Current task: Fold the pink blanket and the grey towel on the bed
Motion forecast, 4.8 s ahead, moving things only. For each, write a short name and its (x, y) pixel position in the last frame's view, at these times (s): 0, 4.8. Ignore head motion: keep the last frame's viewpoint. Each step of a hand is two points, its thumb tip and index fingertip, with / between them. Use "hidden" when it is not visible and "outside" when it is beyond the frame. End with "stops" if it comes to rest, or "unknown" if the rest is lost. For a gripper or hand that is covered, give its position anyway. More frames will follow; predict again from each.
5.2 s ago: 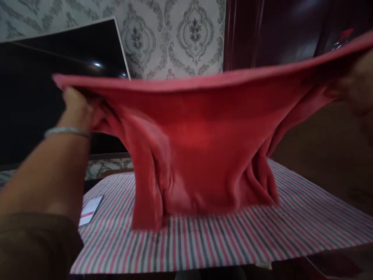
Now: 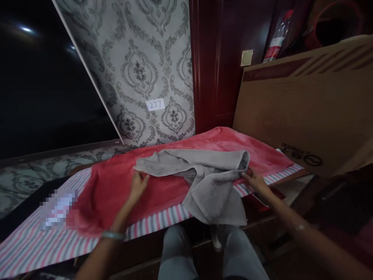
grey towel: (204, 177) (122, 193)

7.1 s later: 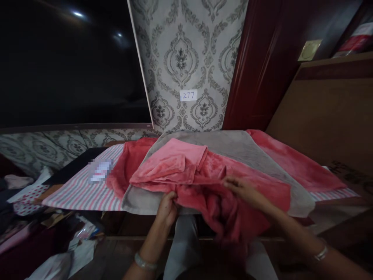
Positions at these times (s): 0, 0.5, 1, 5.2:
pink fleece blanket: (207, 183) (224, 176) (227, 183) (229, 175)
left hand: (178, 196)/(177, 189) (178, 199)/(174, 197) (197, 192)/(195, 188) (160, 200)/(156, 193)
right hand: (223, 184)/(225, 189) (233, 105)/(227, 103) (232, 178)/(227, 174) unknown

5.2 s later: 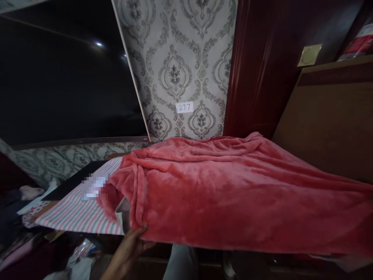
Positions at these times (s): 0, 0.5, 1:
pink fleece blanket: (227, 194) (216, 189) (210, 180)
left hand: (149, 223)/(147, 214) (140, 206)/(138, 197) (135, 206)/(140, 206)

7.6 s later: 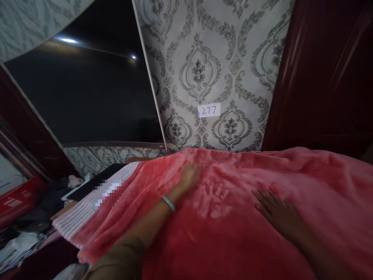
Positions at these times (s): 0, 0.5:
left hand: (196, 172)/(198, 168) (170, 167)/(170, 163)

